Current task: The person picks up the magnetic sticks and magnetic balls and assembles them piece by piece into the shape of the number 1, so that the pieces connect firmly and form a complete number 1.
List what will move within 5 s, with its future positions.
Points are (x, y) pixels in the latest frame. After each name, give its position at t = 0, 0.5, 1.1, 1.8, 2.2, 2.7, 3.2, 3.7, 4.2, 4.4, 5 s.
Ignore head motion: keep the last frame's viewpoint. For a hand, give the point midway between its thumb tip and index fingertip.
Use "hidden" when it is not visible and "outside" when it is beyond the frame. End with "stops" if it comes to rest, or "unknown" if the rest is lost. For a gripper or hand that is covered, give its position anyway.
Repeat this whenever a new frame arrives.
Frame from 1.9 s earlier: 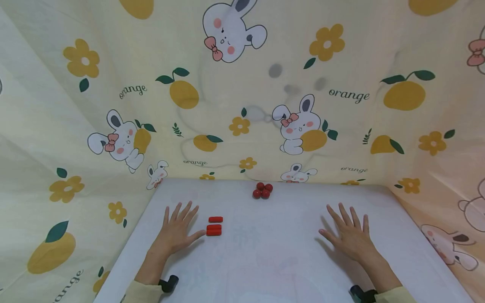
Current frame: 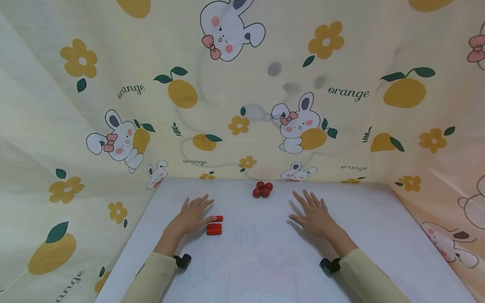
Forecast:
red magnetic stick: (216, 218) (216, 218) (216, 218) (217, 218) (219, 217) (221, 216) (225, 216) (230, 214) (239, 216) (242, 217) (251, 218)
red magnetic ball: (265, 193) (265, 193) (265, 193) (265, 193) (266, 193) (265, 192) (268, 194) (273, 195) (278, 199) (278, 200) (276, 204)
left hand: (219, 210) (220, 213) (220, 218) (221, 219) (223, 219) (225, 218) (229, 217) (235, 216) (244, 218) (247, 219) (256, 221)
right hand: (296, 204) (288, 200) (280, 196) (273, 194) (271, 194) (269, 194) (271, 196) (277, 196) (282, 200) (283, 201) (281, 205)

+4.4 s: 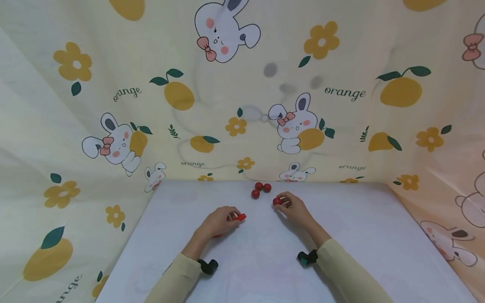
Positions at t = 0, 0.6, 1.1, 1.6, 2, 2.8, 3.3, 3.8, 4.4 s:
red magnetic stick: (240, 218) (249, 220) (257, 221) (261, 222) (263, 223) (265, 222) (266, 222) (267, 221) (269, 223)
red magnetic ball: (277, 201) (274, 205) (272, 206) (270, 207) stops
left hand: (245, 220) (254, 222) (261, 224) (266, 225) (268, 226) (270, 225) (270, 225) (272, 224) (266, 214)
right hand: (281, 202) (279, 205) (277, 206) stops

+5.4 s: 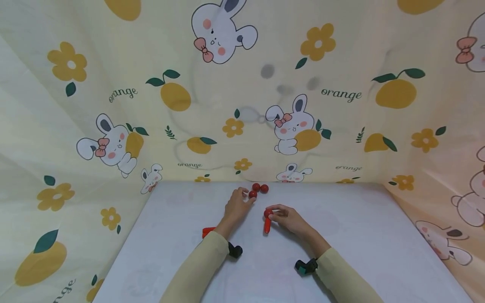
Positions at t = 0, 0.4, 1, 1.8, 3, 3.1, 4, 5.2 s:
red magnetic ball: (252, 194) (252, 195) (251, 195) (249, 201) (258, 223) (258, 226) (263, 237) (263, 235)
left hand: (256, 196) (257, 196) (256, 196) (255, 201) (263, 224) (263, 226) (269, 237) (269, 236)

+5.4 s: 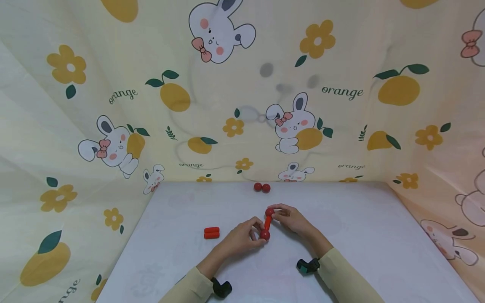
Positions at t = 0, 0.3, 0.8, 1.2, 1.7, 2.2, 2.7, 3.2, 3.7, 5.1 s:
red magnetic stick: (268, 223) (267, 222) (267, 221) (266, 216) (267, 215) (269, 214) (270, 213) stops
red magnetic ball: (269, 212) (269, 211) (268, 212) (269, 209) (270, 207) (271, 205) stops
red magnetic ball: (264, 235) (265, 233) (265, 230) (262, 224) (264, 222) (265, 221) (267, 220) stops
left hand: (269, 236) (270, 234) (269, 230) (267, 225) (267, 223) (269, 222) (269, 222) (256, 222) (243, 225) (217, 229)

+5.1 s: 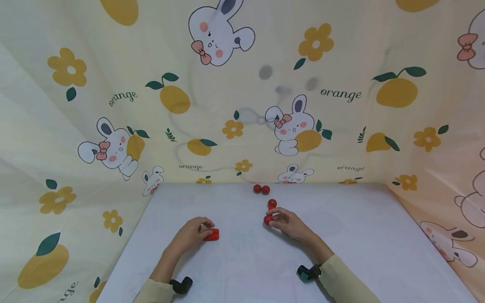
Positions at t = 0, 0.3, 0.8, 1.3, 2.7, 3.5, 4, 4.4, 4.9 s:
red magnetic stick: (212, 231) (213, 230) (213, 229) (214, 228) (236, 226) (252, 234) (259, 236) (262, 237) (266, 235)
left hand: (216, 231) (217, 229) (217, 230) (218, 230) (241, 228) (258, 236) (265, 237) (268, 237) (271, 234)

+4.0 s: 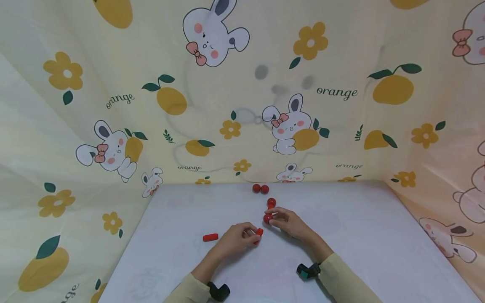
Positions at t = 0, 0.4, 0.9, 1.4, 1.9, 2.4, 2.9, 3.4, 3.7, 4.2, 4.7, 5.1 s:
left hand: (264, 236) (267, 236) (270, 234) (271, 232) (271, 231) (271, 230) (271, 229) (267, 224) (263, 213) (260, 202) (259, 193) (257, 191)

